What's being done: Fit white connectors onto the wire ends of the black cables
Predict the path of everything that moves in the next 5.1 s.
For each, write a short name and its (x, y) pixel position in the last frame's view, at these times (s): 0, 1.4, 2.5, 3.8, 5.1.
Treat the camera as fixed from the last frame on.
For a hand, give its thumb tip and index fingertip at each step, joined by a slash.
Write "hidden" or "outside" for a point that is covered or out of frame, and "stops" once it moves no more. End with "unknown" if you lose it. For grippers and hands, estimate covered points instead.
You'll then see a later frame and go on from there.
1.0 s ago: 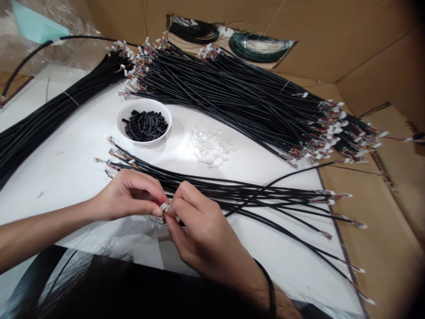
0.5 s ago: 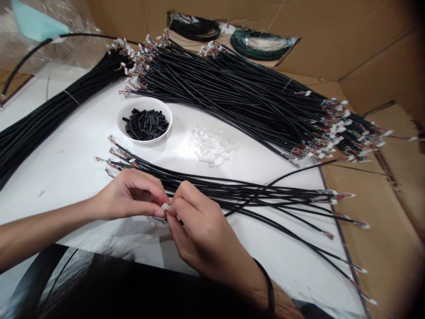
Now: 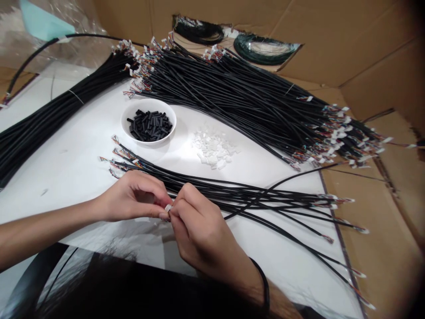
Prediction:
small white connector: (168, 208) (168, 200) (166, 193) stops
left hand: (170, 216)/(173, 212) (167, 204)/(172, 199) (164, 198)/(169, 191) stops
right hand: (177, 214)/(171, 229) (177, 205)/(172, 218) (179, 217)/(170, 204) (186, 201)/(168, 204) (175, 203)/(167, 208)

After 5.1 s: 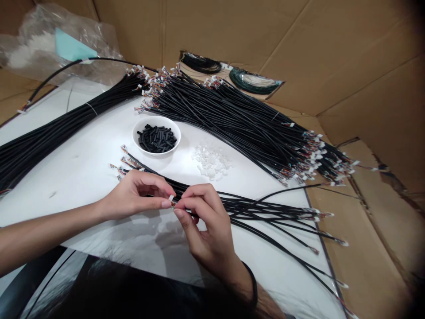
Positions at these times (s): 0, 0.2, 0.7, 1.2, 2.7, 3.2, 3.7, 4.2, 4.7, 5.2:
black cable with coloured wire ends: (254, 204) (255, 204) (253, 204) (251, 200) (235, 188) (239, 190) (248, 194) (214, 174) (220, 177) (188, 78)
small white connector: (171, 198) (171, 201) (169, 200) (165, 192) hidden hidden (153, 196) (148, 185) (160, 218) hidden
left hand: (171, 204)/(174, 198) (171, 206)/(174, 199) (170, 205)/(173, 199) (167, 196)/(164, 194) unknown
right hand: (180, 208)/(174, 212) (181, 205)/(177, 213) (179, 212)/(172, 214) (202, 203)/(196, 178) (369, 182)/(370, 176) unknown

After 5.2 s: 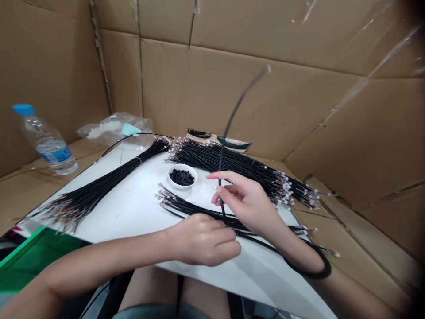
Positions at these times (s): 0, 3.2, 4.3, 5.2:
black cable with coloured wire ends: (221, 155) (101, 210) (137, 202) (163, 210)
small white connector: hidden hidden (230, 217) (226, 205)
left hand: (230, 239)/(226, 249) outside (216, 210)/(212, 212) (218, 202)/(215, 208)
right hand: (220, 189)/(207, 180) (171, 228)/(155, 232) (230, 200)/(225, 200) (225, 204)/(223, 212)

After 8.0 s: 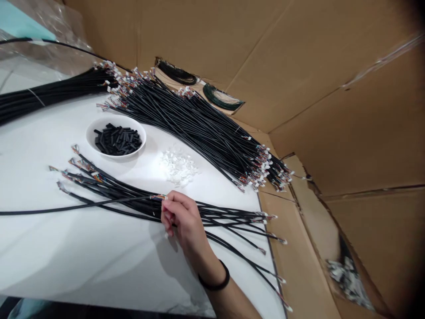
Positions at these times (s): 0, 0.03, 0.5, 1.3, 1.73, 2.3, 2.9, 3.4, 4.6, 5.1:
black cable with coloured wire ends: (60, 209) (63, 210) (52, 214) (21, 216) (24, 210) (41, 205) (39, 200) (18, 204) (15, 207) (16, 207)
small white connector: (166, 198) (166, 198) (164, 200) (165, 198) (166, 197) (166, 198) (163, 200) (161, 200) (155, 204) (154, 204)
right hand: (163, 200)/(167, 212) (163, 201)/(167, 212) (161, 203)/(165, 214) (164, 200)/(168, 214) (164, 198)/(166, 212) (164, 196)/(165, 211) (162, 197)/(160, 212) (159, 198)/(159, 214) (153, 201)/(153, 219) (153, 202)/(153, 220)

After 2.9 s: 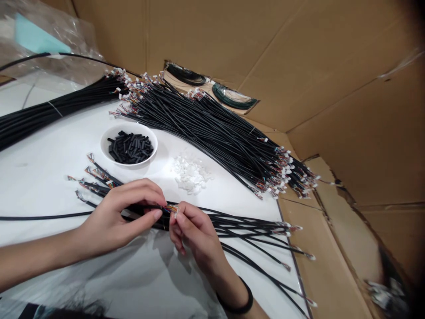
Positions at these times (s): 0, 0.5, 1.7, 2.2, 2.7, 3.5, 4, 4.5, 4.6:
black cable with coloured wire ends: (56, 216) (38, 219) (34, 224) (36, 223) (37, 222) (42, 217) stops
small white connector: (177, 213) (175, 212) (169, 216) (168, 216) (168, 219) (170, 219) (165, 222) stops
left hand: (158, 208)/(167, 209) (159, 204)/(166, 206) (155, 203)/(160, 195) (162, 206)/(159, 206) (146, 217)/(163, 216) (162, 221)/(163, 224) (162, 210)/(164, 211) (161, 211)/(156, 212) (161, 211)/(156, 212)
right hand: (177, 210)/(174, 225) (173, 210)/(172, 226) (167, 214)/(167, 231) (167, 214)/(167, 233) (166, 215)/(168, 234) (168, 216)/(169, 235) (164, 220)/(166, 239) (161, 222)/(163, 241) (161, 222)/(163, 241)

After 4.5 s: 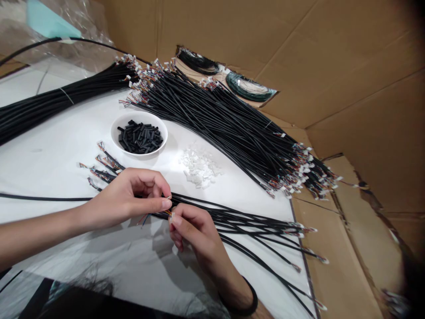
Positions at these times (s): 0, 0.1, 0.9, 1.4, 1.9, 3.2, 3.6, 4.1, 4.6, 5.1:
black cable with coloured wire ends: (56, 198) (56, 199) (57, 200) (56, 200) (52, 203) (61, 198) (62, 197) (64, 195) (67, 192) (69, 194)
left hand: (171, 202)/(166, 203) (171, 202)/(165, 203) (172, 207)/(168, 211) (170, 217)/(169, 220) (170, 217)/(159, 224) (166, 214)/(167, 220) (166, 213)/(168, 220) (166, 215)/(171, 218) stops

